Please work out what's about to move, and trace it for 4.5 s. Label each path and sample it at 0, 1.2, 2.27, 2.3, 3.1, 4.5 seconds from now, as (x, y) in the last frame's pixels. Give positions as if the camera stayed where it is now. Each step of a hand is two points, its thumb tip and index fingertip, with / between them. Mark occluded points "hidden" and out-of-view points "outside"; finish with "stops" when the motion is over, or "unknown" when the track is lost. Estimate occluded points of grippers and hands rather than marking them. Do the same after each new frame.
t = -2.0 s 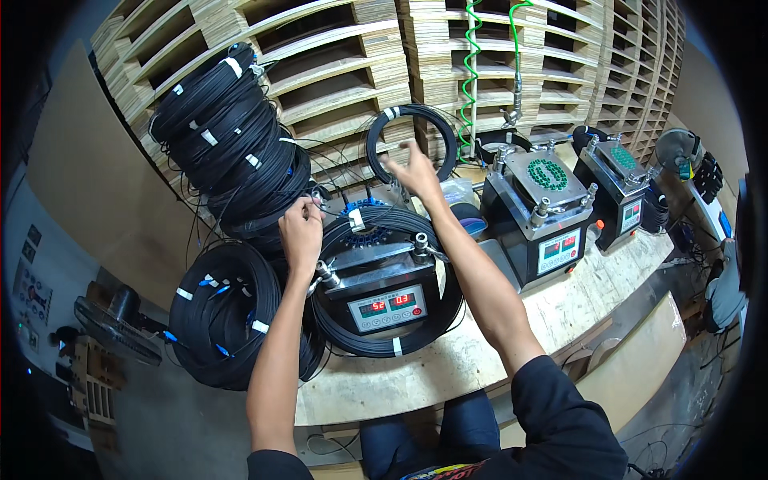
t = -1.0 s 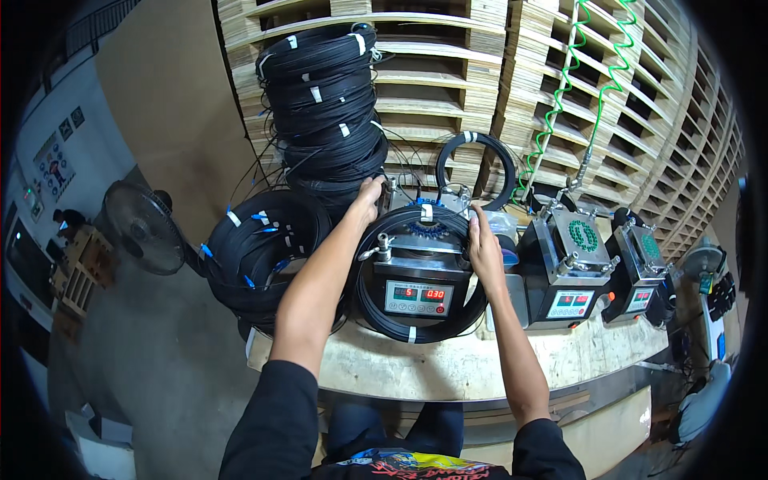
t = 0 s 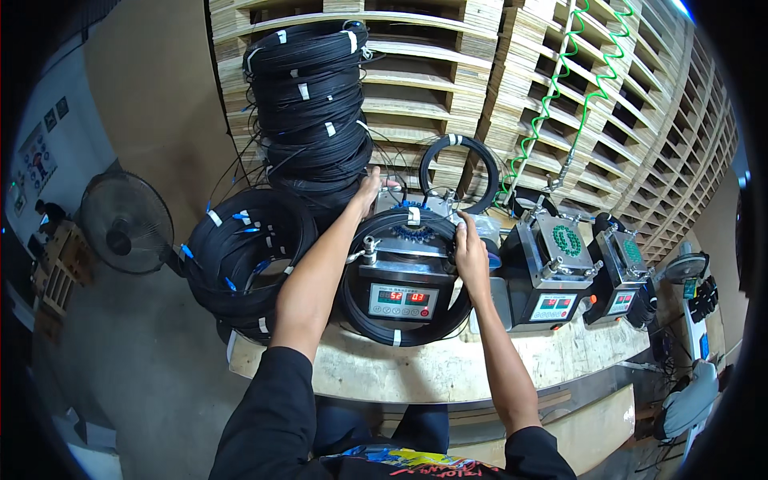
left hand: (372, 165)/(390, 183) (373, 260)/(365, 257) (369, 237)/(359, 217) (368, 237)/(360, 217) (361, 243)/(357, 220) (399, 194)/(397, 180)
right hand: (459, 225)/(459, 214) (466, 227)/(463, 218) (458, 269)/(470, 255) (457, 269)/(470, 255) (438, 215)/(444, 203) (434, 192)/(440, 191)

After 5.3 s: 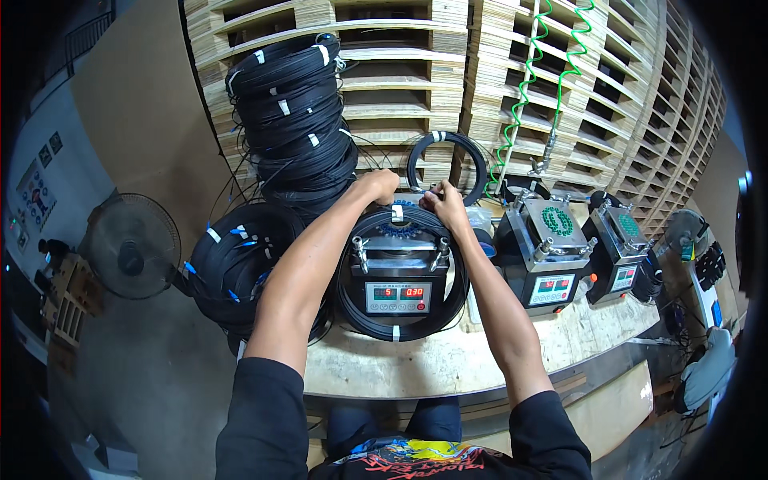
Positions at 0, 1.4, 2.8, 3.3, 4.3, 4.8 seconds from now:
coil of black fiber cable with white tape: (400, 274) (401, 273) (394, 385) stops
square metal fixture plate with blue connector ring: (400, 229) (400, 229) (400, 229) (400, 229) (393, 192) (360, 183)
left hand: (389, 201)/(383, 194) (346, 225)/(351, 215) (364, 346)/(366, 329) (354, 357)/(351, 340) (382, 210)/(371, 196) (356, 205)/(345, 207)
right hand: (425, 192)/(433, 193) (466, 228)/(463, 221) (440, 342)/(438, 336) (465, 336)/(467, 336) (419, 169)/(422, 178) (371, 149)/(390, 149)

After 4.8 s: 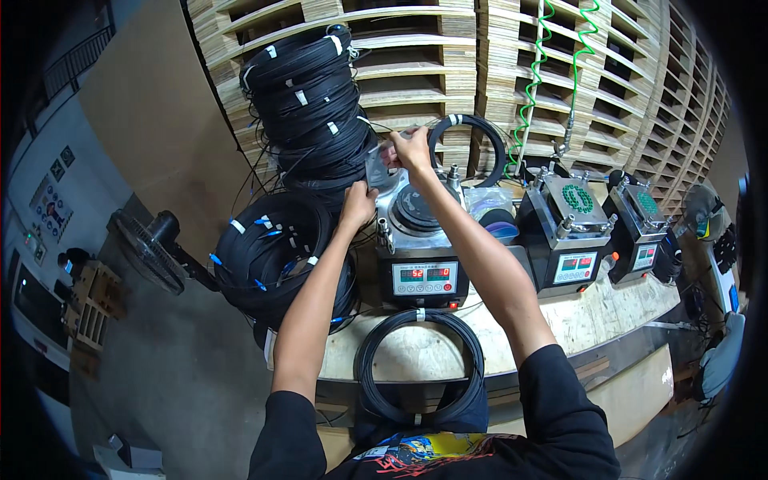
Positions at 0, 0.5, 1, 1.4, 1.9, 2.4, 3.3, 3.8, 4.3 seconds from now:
metal spray gun on green coiled hose: (564, 144) (564, 144) (564, 144) (563, 134) (546, 132) (498, 154) (458, 182) (443, 183) (454, 179)
left hand: (379, 190)/(368, 191) (371, 184)/(362, 176) (372, 193)/(367, 174) (362, 199)/(358, 171) (366, 198)/(361, 170) (374, 192)/(363, 170) stops
right hand: (391, 133)/(409, 133) (462, 163)/(458, 166) (576, 146)/(572, 144) (555, 133)/(563, 126) (531, 125)/(537, 123) (487, 147)/(490, 134) (464, 180)/(467, 162) (446, 182)/(450, 167) (457, 172)/(462, 161)

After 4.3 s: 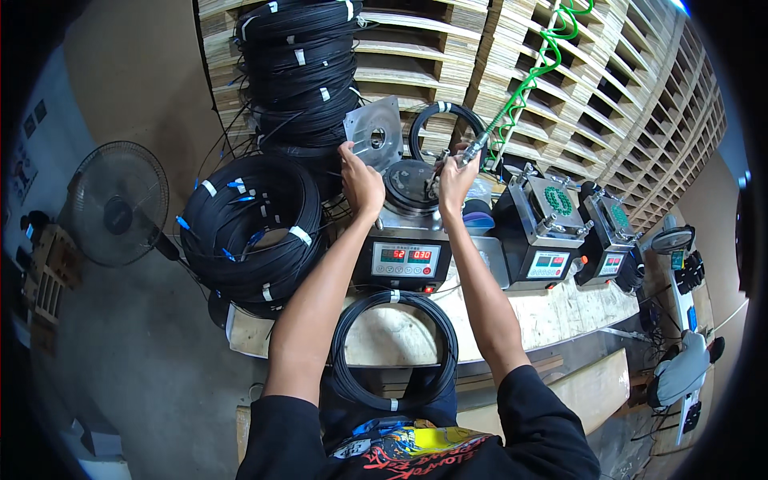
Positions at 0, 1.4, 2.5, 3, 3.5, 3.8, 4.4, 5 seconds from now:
metal spray gun on green coiled hose: (457, 162) (495, 163) (484, 152) (453, 161) (505, 168) (517, 181) (520, 183) (549, 146)
round dark polishing disc: (412, 182) (412, 182) (415, 151) (406, 141) (419, 182) stops
left hand: (363, 166)/(351, 146) (400, 178)/(409, 158) (401, 163)/(415, 145) (399, 158)/(403, 135) (419, 205)/(423, 188) (415, 202)/(423, 186) (404, 183)/(419, 162) (396, 184)/(413, 163)
right hand: (449, 157)/(456, 147) (477, 159)/(481, 148) (464, 158)/(472, 145) (440, 161)/(449, 149) (493, 162)/(501, 150) (502, 176)/(510, 165) (504, 181)/(510, 168) (532, 137)/(538, 146)

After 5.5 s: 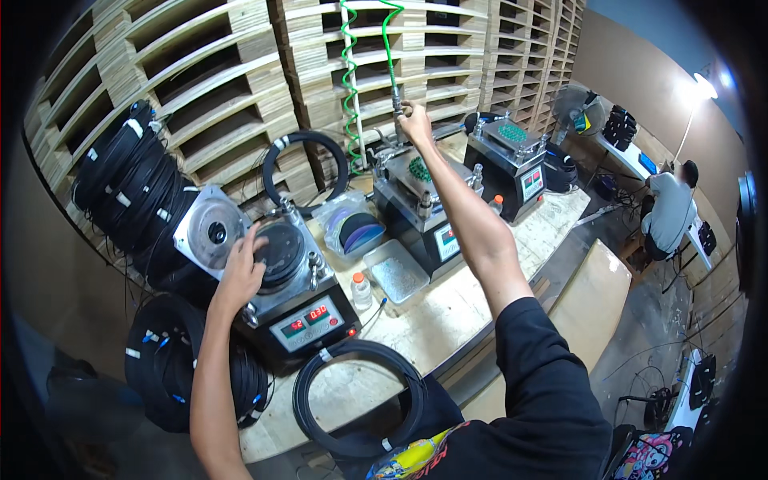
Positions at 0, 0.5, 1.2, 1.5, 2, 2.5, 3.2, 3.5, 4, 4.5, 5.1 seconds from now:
metal spray gun on green coiled hose: (400, 118) (380, 122) stops
small clear bottle with orange cap: (361, 290) (361, 290) (361, 235) (306, 225) (253, 262) (250, 223) (244, 250) (247, 226) (265, 250) (287, 203) (361, 279)
left hand: (259, 261)/(258, 224) (256, 251)/(249, 224) (219, 265)/(202, 246) (225, 262)/(209, 245) (228, 260)/(213, 245) (230, 261)/(216, 245) (230, 263)/(216, 245) (229, 263)/(215, 245) (227, 264)/(211, 246) (224, 266)/(188, 250) (232, 259)/(211, 254)
right hand: (400, 114)/(403, 102) (381, 254)/(370, 242) (358, 247)/(365, 225) (333, 224)/(316, 201) (269, 242)/(250, 244) (259, 208)/(249, 209) (256, 242)/(242, 245) (256, 215)/(245, 215) (275, 236)/(258, 239) (298, 216)/(302, 190) (364, 289)/(364, 260)

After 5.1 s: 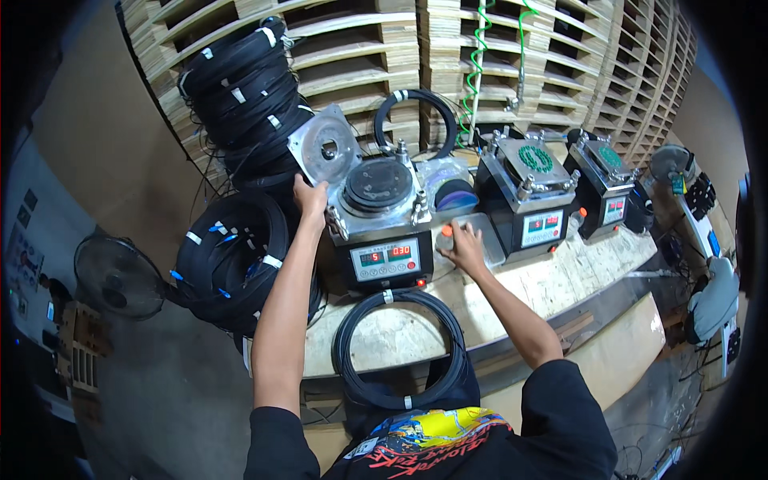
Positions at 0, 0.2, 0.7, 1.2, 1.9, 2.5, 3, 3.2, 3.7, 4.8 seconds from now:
square metal fixture plate with blue connector ring: (325, 148) (326, 149) (351, 142) (369, 153) (375, 179) stops
left hand: (332, 181)/(311, 172) (334, 178)/(328, 174) (330, 170)/(335, 154) (356, 187)/(337, 138) (346, 193)/(333, 174) (344, 195)/(334, 179) (364, 215)/(363, 174) (363, 195)/(368, 174) (353, 151)/(344, 137) (349, 298)/(352, 288)
right hand: (443, 252)/(452, 225) (444, 256)/(451, 225) (406, 142)/(401, 145) (400, 143)/(402, 134) (406, 177)/(409, 163) (411, 178)/(412, 167) (403, 210)/(407, 172) (402, 209)/(406, 172) (397, 147)/(396, 137) (451, 272)/(447, 270)

